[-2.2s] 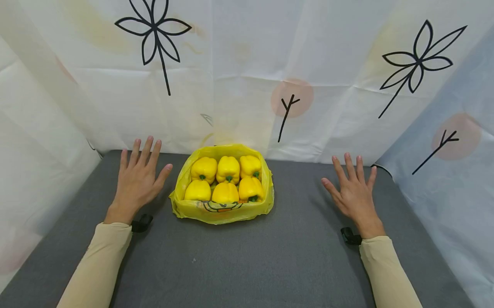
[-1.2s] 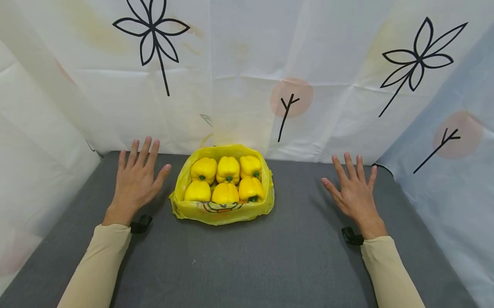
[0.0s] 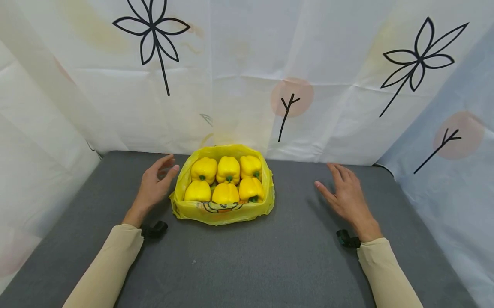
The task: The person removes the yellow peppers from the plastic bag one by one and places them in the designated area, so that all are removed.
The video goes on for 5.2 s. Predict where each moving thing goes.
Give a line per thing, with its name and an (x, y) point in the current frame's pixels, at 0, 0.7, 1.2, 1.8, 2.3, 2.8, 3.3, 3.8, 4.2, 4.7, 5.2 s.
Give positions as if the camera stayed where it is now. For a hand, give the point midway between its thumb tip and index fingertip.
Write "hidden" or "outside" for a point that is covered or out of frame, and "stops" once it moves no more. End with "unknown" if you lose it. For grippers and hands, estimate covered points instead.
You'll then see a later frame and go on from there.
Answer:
yellow bell pepper: (251, 190) (251, 190) (251, 190) (251, 190) (251, 190) (251, 192) (251, 193) (253, 184) (268, 169) (293, 163) (300, 171)
left hand: (173, 161) (180, 170) stops
right hand: (322, 174) (310, 180) (291, 177) (255, 174) (251, 185) (249, 190) (248, 193) (253, 182) (271, 167) (296, 160) (303, 165)

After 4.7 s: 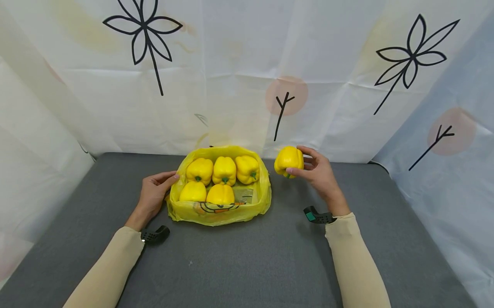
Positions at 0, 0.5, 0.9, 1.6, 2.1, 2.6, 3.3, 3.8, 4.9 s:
yellow bell pepper: (289, 162) (295, 169) stops
right hand: (292, 158) (299, 164) (299, 166) (295, 165) (295, 166) (297, 164) (299, 153) (268, 158) (225, 183)

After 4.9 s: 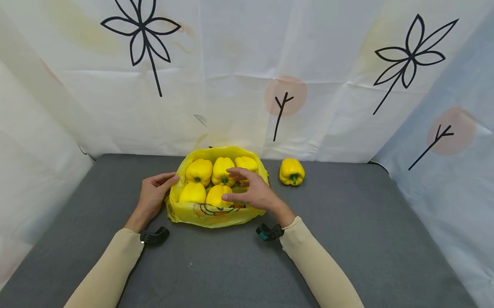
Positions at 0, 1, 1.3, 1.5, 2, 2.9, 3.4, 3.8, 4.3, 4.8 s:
yellow bell pepper: (219, 197) (219, 199) (219, 200) (218, 201) (218, 201) (224, 190) (234, 175) (252, 169) (281, 164) (302, 160)
right hand: (224, 184) (220, 195) (218, 199) (218, 201) (218, 202) (224, 189) (234, 175) (253, 168) (283, 163) (305, 157)

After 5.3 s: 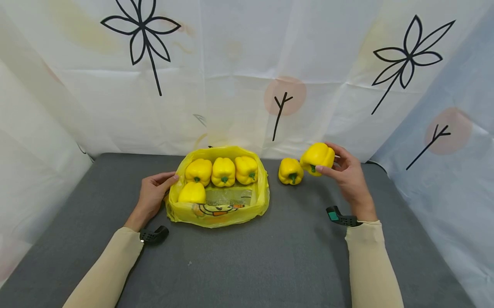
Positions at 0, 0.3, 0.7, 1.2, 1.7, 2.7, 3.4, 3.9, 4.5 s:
yellow bell pepper: (317, 158) (322, 163) (322, 169) (318, 175) (317, 176) (315, 173) stops
right hand: (321, 155) (326, 158) (326, 164) (322, 169) (320, 170) (319, 167) (318, 167) (319, 167) (323, 162)

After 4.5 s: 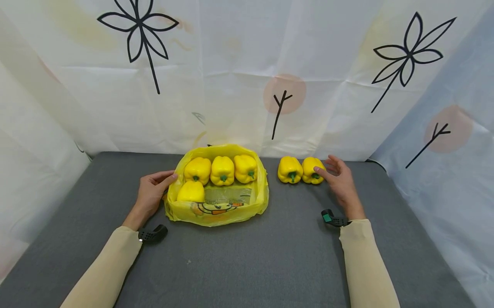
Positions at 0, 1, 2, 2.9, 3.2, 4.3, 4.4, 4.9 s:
right hand: (323, 161) (317, 152) (275, 155) (226, 159) (221, 164) (196, 185) (196, 186) (194, 191)

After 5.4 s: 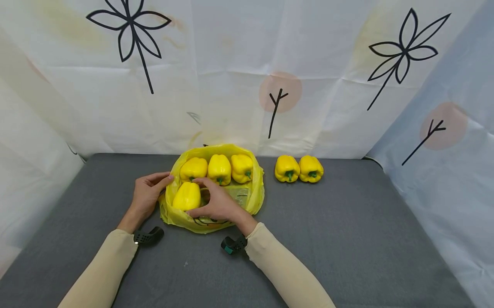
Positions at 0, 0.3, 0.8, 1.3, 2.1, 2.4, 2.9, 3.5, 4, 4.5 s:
yellow bell pepper: (187, 197) (188, 194) (193, 183) (209, 172) (269, 158) (286, 158) (305, 157) (336, 154) (347, 164) (341, 173)
right hand: (188, 196) (188, 193) (194, 181) (213, 171) (274, 156) (292, 155) (311, 154) (344, 150) (356, 159) (349, 168)

